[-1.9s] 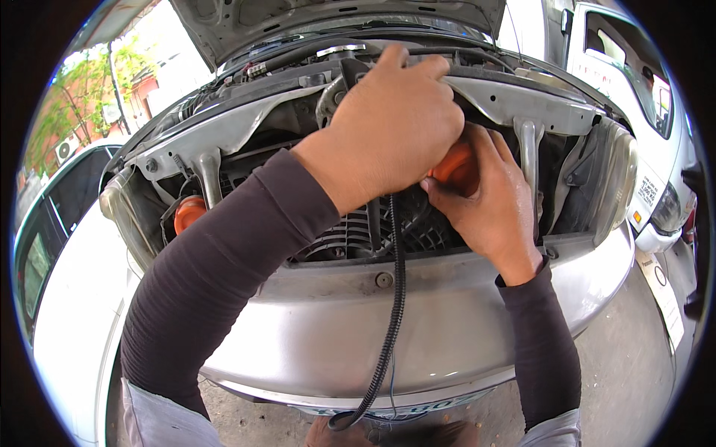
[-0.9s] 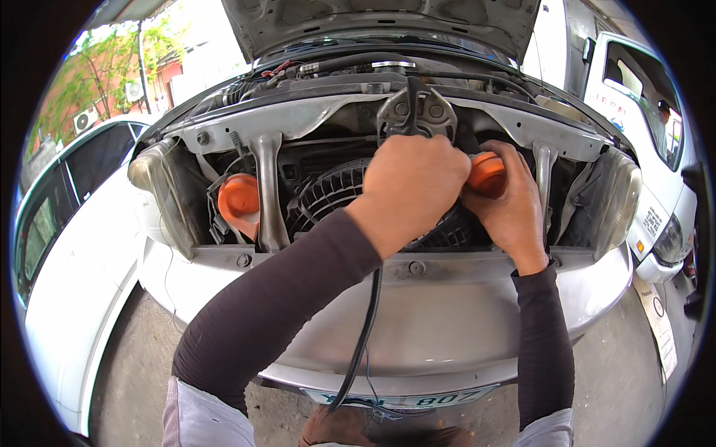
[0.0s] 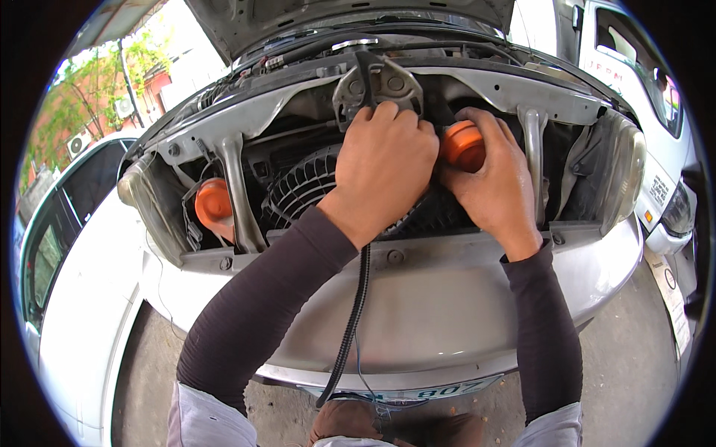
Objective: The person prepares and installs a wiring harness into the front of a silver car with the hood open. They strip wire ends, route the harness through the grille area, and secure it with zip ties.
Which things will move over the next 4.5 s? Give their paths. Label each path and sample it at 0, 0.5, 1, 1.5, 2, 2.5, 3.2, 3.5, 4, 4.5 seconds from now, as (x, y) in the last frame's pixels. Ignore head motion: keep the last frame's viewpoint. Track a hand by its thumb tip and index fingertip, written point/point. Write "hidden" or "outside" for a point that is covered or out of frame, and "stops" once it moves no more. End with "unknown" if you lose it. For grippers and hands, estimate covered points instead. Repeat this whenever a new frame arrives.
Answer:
black corrugated wiring harness: (360, 296) (351, 293) (352, 293) (351, 294) (354, 292) (363, 293) (333, 282) (315, 281) stops
left hand: (415, 151)/(415, 143) (407, 140)/(414, 124) (400, 134)/(396, 128) (401, 133)/(406, 124) (401, 127)/(398, 119) (406, 129)/(407, 117) (396, 133)/(419, 118) (394, 132)/(410, 117) (402, 126)/(403, 123) (400, 131)/(406, 126)
right hand: (447, 165)/(463, 115) (441, 170)/(459, 116) (435, 172)/(455, 117) (435, 175)/(453, 119) (432, 173)/(456, 119) (439, 171)/(455, 118) unknown

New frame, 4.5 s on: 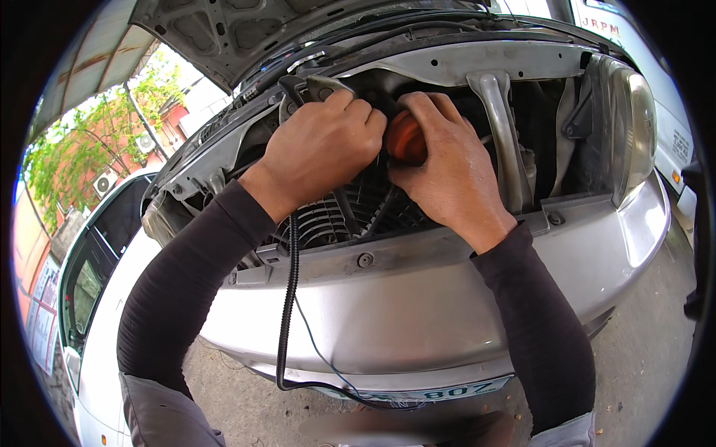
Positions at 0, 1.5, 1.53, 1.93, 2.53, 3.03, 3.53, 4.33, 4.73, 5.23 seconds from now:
black corrugated wiring harness: (291, 291) (357, 305) (357, 306) (365, 303) (361, 304) (351, 331) outside outside outside outside
left hand: (356, 135)/(359, 129) (364, 136)/(373, 116) (364, 137)/(373, 116) (379, 124)/(377, 122) (373, 131)/(366, 123) (333, 123)/(340, 118) (457, 444)/(464, 391) (392, 433)/(399, 428) (397, 441)/(404, 433) (353, 443)/(368, 437)
right hand: (405, 167)/(408, 105) (406, 160)/(405, 106) (406, 159)/(405, 106) (404, 149)/(404, 105) (403, 159)/(407, 103) (417, 173)/(422, 101) outside/(460, 445) outside outside outside

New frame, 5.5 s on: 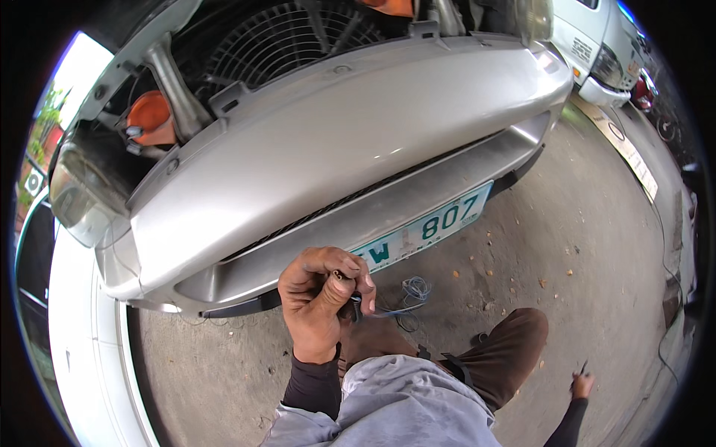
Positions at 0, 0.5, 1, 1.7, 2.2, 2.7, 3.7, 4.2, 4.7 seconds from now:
black corrugated wiring harness: (356, 307) (458, 379) (460, 378) (461, 376) (434, 397) (487, 315) (485, 297) (497, 294) (486, 295)
cutting pliers: (583, 372) (525, 332) (521, 317) (520, 316) (521, 303) (525, 306) (527, 304) (521, 304) (518, 301)
left hand: (346, 285)/(357, 269) (450, 315)/(458, 299) (485, 321)/(488, 298) (490, 319)/(490, 294) (490, 304)/(483, 282) (490, 314)/(492, 297) (492, 297)/(490, 282) (497, 298)/(496, 273) (489, 295)/(486, 280)
right hand: (580, 363)/(584, 369) (528, 337)/(544, 325) (526, 324)/(549, 310) (541, 311)/(549, 315) (539, 306)/(551, 300) (545, 300)/(556, 289) (543, 298)/(554, 291) (535, 301)/(545, 298) (536, 296)/(544, 296)

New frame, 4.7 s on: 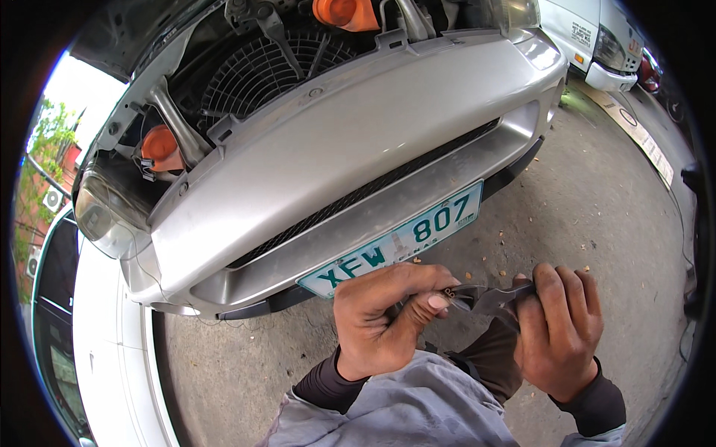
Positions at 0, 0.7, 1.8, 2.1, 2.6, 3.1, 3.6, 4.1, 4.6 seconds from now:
black corrugated wiring harness: (447, 294) (346, 241) (307, 156) (306, 162) (309, 168) (300, 169) (336, 142) (326, 164) (317, 163)
left hand: (449, 294)/(447, 279) (344, 178)/(348, 165) (296, 26)/(291, 21) (295, 26)/(291, 21) (293, 31)/(287, 24) (287, 27)/(283, 19) (307, 36)/(298, 39) (292, 16)/(284, 13) (292, 30)/(281, 26)
right hand: (516, 295)/(524, 295) (507, 343)/(509, 342) (363, 19)/outside (363, 21)/(350, 1) (365, 25)/(351, 4) (353, 26)/(335, 1) (332, 25)/(322, 16) (342, 19)/outside (345, 26)/outside

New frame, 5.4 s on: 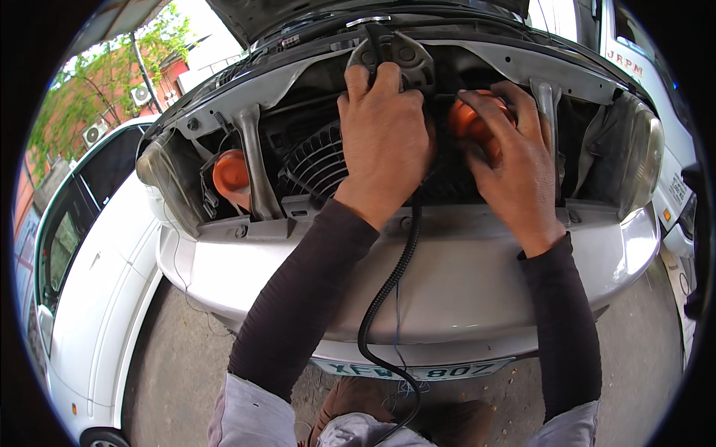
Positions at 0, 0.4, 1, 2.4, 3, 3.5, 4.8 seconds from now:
black corrugated wiring harness: (383, 293) (385, 295) (415, 297) (345, 253) (407, 297) (410, 301) (301, 292)
left hand: (419, 118)/(414, 108) (418, 116)/(414, 110) (428, 115)/(422, 113) (385, 104)/(365, 93) (377, 157)/(372, 151) (419, 186)/(406, 176) (322, 290)/(332, 252)
right hand: (475, 148)/(465, 96) (471, 147)/(460, 89) (472, 143)/(462, 91) (426, 131)/(434, 97) (441, 196)/(445, 181) (423, 186)/(427, 171) (345, 217)/(347, 209)

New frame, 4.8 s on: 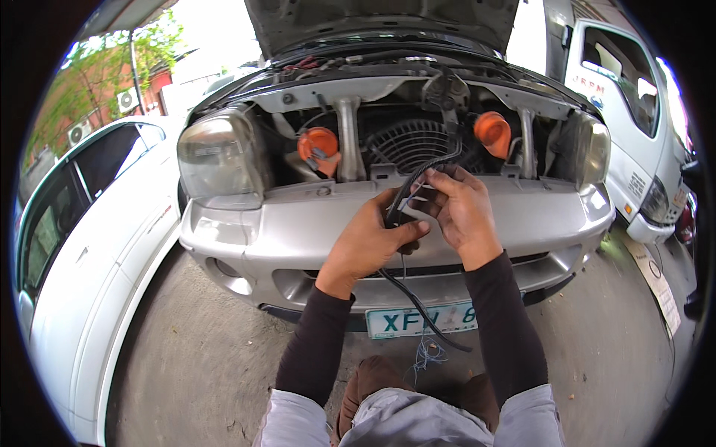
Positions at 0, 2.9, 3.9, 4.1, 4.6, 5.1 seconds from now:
black corrugated wiring harness: (390, 229) (279, 197) (280, 198) (280, 200) (297, 204) (307, 219)
cutting pliers: hidden hidden (326, 181) (327, 183) (385, 231) (353, 201)
left hand: (422, 214)/(413, 200) (318, 129)/(321, 106) (324, 137)/(325, 111) (324, 139)/(326, 114) (339, 155)/(342, 144) (355, 169)/(351, 168)
right hand: (432, 171)/(428, 169) (531, 416)/(529, 413) (335, 196)/(347, 187) (334, 202)/(348, 192) (382, 249)/(399, 259) (367, 224)/(379, 228)

